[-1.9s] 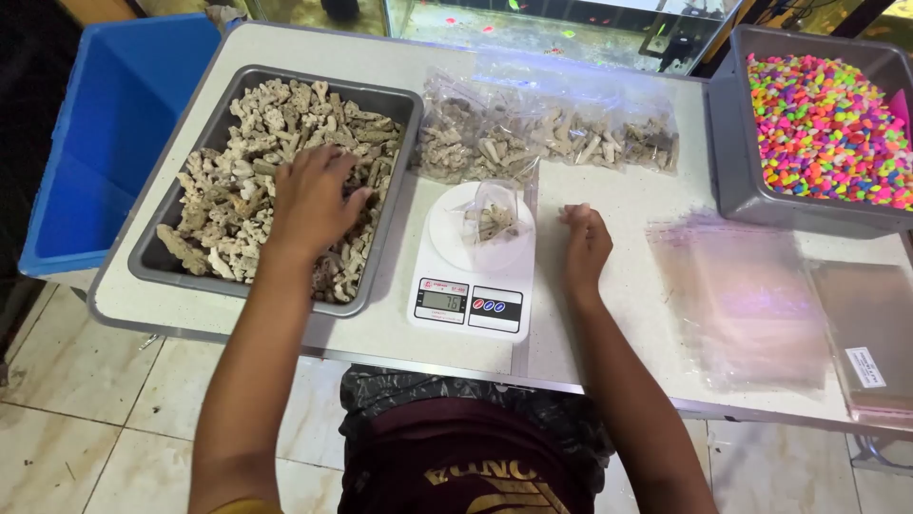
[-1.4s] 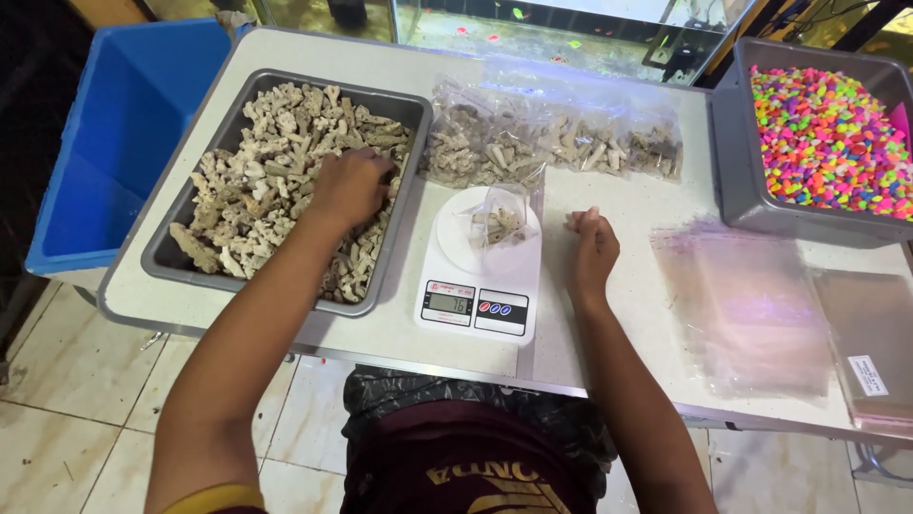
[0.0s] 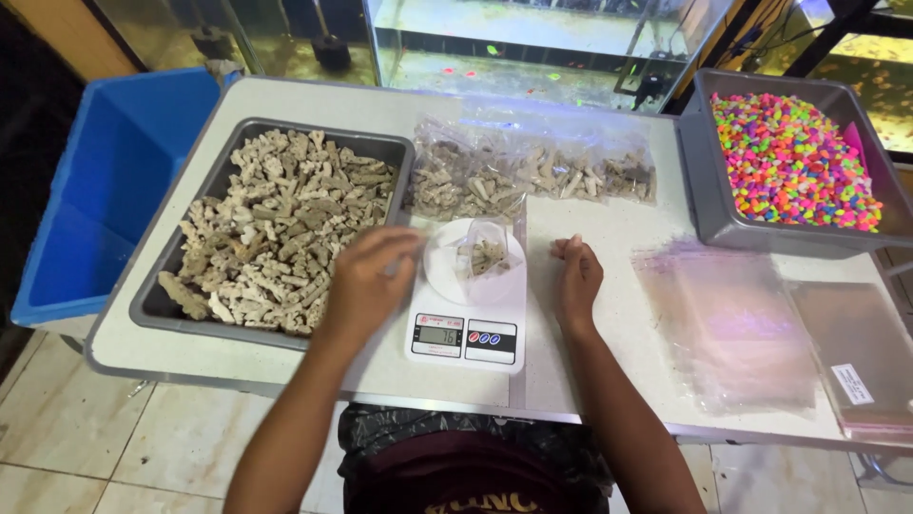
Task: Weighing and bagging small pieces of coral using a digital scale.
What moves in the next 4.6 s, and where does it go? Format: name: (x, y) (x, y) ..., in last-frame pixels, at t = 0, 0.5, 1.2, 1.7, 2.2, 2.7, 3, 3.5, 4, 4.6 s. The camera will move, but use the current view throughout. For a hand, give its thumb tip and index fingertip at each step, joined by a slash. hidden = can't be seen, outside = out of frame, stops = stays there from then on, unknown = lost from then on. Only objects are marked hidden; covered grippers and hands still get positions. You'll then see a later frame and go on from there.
left hand: (407, 254)/(423, 246) (483, 263)/(501, 256) (352, 281)/(350, 258) (345, 291)/(345, 288) (352, 290)/(351, 280) (354, 306)/(360, 287) (355, 303)/(358, 290) (335, 269)/(340, 261) (306, 236)/(305, 227) (316, 229)/(323, 230)

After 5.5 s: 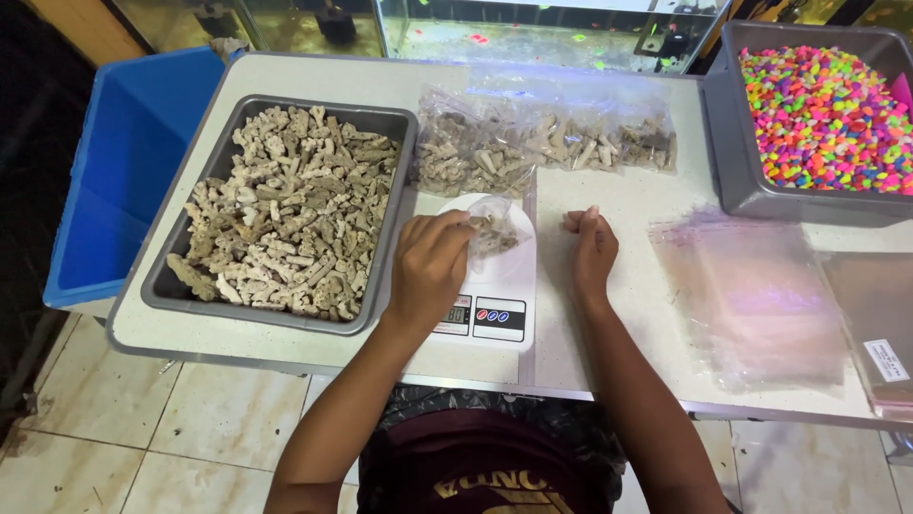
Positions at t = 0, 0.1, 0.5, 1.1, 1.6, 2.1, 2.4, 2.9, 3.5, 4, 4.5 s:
left hand: (464, 230)/(475, 235) (458, 228)/(470, 233) (478, 232)/(486, 231) (453, 225)/(467, 219) (366, 227)/(356, 216) (308, 254)/(294, 226) (285, 240)/(262, 215) (287, 241)/(277, 232) (288, 240)/(266, 221) (285, 237)/(269, 224) (271, 238)/(261, 226)

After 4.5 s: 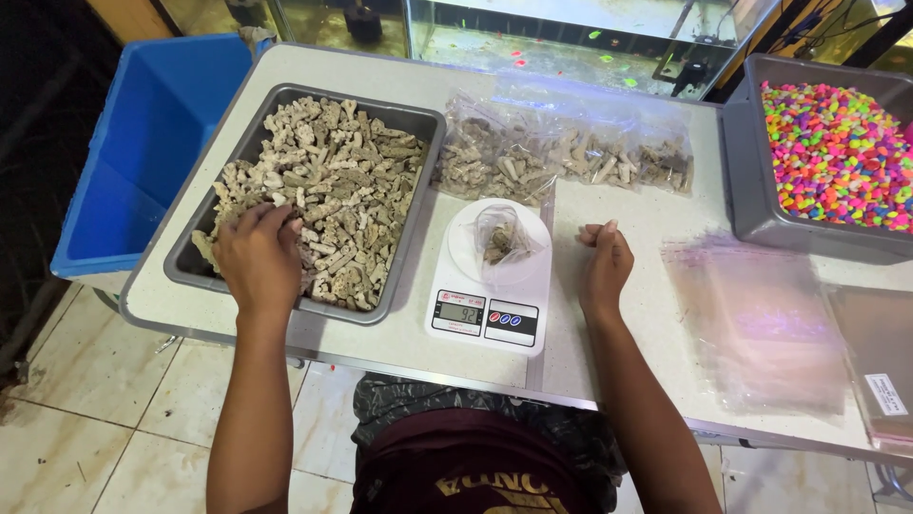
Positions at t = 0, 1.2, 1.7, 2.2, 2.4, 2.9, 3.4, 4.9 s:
long tan coral piece: hidden (359, 240) (497, 247) (495, 254) (494, 256) (493, 263) (493, 263) hidden
left hand: (296, 225)/(287, 212) (345, 243)/(348, 238) (482, 248)/(497, 251) (501, 244)/(511, 240) (490, 252)/(503, 250) (363, 238)/(361, 219) (369, 289)/(359, 270) (495, 267)/(494, 258)

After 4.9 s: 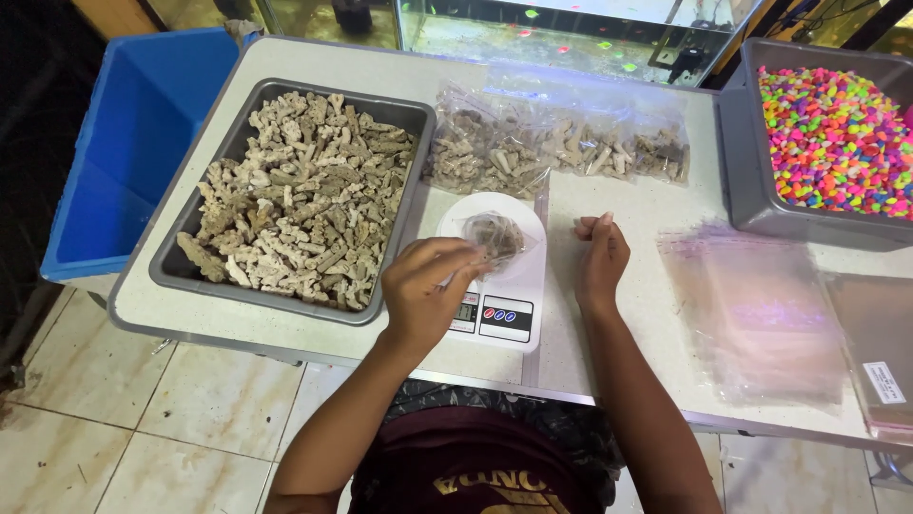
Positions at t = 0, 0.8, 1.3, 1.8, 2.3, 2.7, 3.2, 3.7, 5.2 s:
clear plastic bag of coral: (494, 240) (494, 243) (488, 244) (485, 244) (491, 216) (491, 229) (491, 236) (499, 226) (501, 230)
left hand: (485, 263)/(483, 254) (483, 250)/(490, 246) (466, 252)/(470, 235) (451, 259)/(432, 212) (455, 221)/(456, 183) (461, 218)/(456, 181) (502, 276)/(461, 178) (506, 273)/(483, 191) (358, 275)/(350, 242)
right hand: (612, 215)/(579, 224) (610, 216)/(578, 224) (608, 216)/(577, 225) (473, 283)/(498, 271) (523, 226)/(522, 237) (535, 225)/(535, 242) (524, 239)/(531, 248) (511, 258)/(529, 237) (599, 219)/(566, 232)

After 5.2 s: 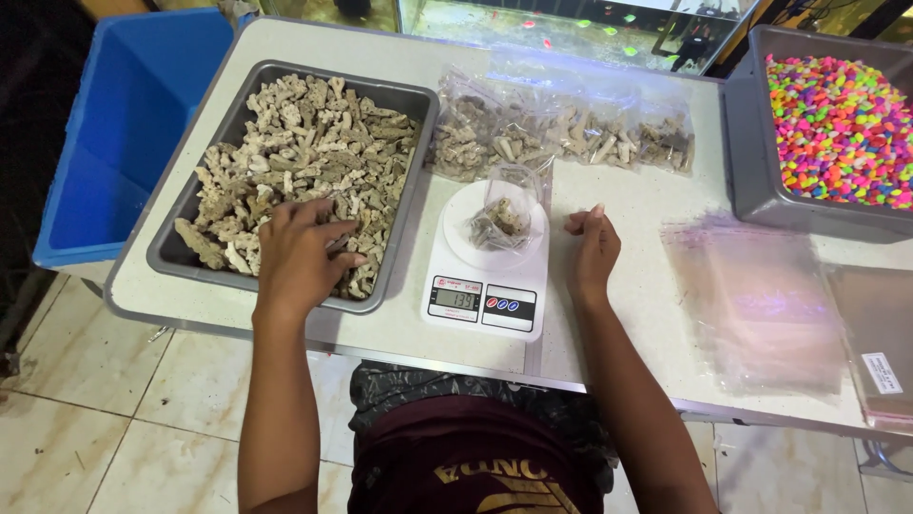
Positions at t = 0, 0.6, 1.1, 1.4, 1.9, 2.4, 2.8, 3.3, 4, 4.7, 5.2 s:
tiny coral fragment: hidden hidden hidden hidden hidden (373, 248) (438, 211) (530, 194) hidden hidden hidden
left hand: (360, 261)/(351, 228) (369, 272)/(381, 247) (367, 268)/(378, 246) (367, 270)/(376, 249) (363, 266)/(379, 249) (366, 254)/(381, 251) (428, 217)/(441, 217) (508, 208)/(530, 203) (518, 216)/(526, 194) (368, 253)/(355, 222) (372, 251)/(350, 213)

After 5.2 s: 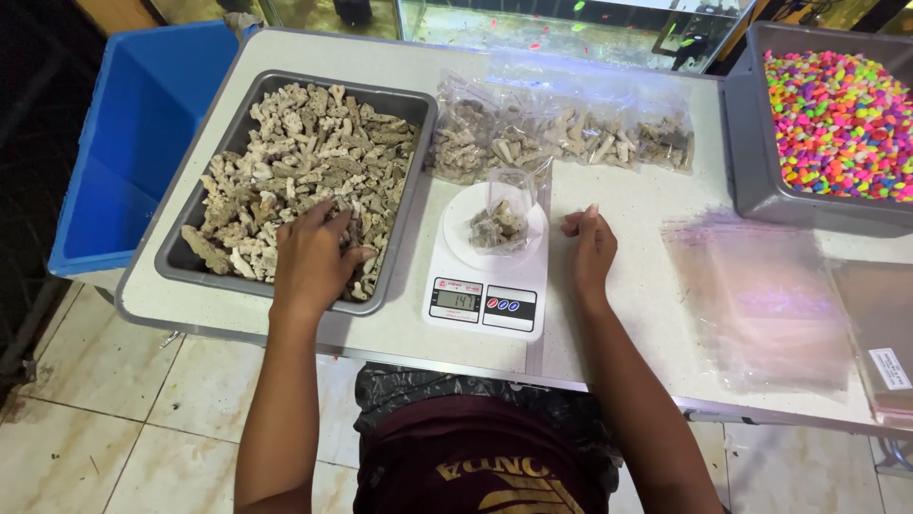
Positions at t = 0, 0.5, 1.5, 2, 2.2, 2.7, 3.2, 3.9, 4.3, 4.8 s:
clear plastic bag of coral: (501, 218) (501, 218) (501, 218) (501, 218) (501, 218) (501, 218) (501, 218) (501, 218) (501, 218) (520, 224)
whitish coral piece: hidden hidden hidden hidden hidden hidden (369, 245) (464, 220) (517, 229) (518, 239)
left hand: (372, 255)/(351, 218) (375, 255)/(352, 209) (365, 261)/(366, 250) (375, 270)/(379, 238) (371, 273)/(377, 239) (370, 275)/(378, 245) (367, 258)/(374, 241) (461, 232)/(475, 213) (507, 239)/(522, 222) (511, 245)/(529, 228)

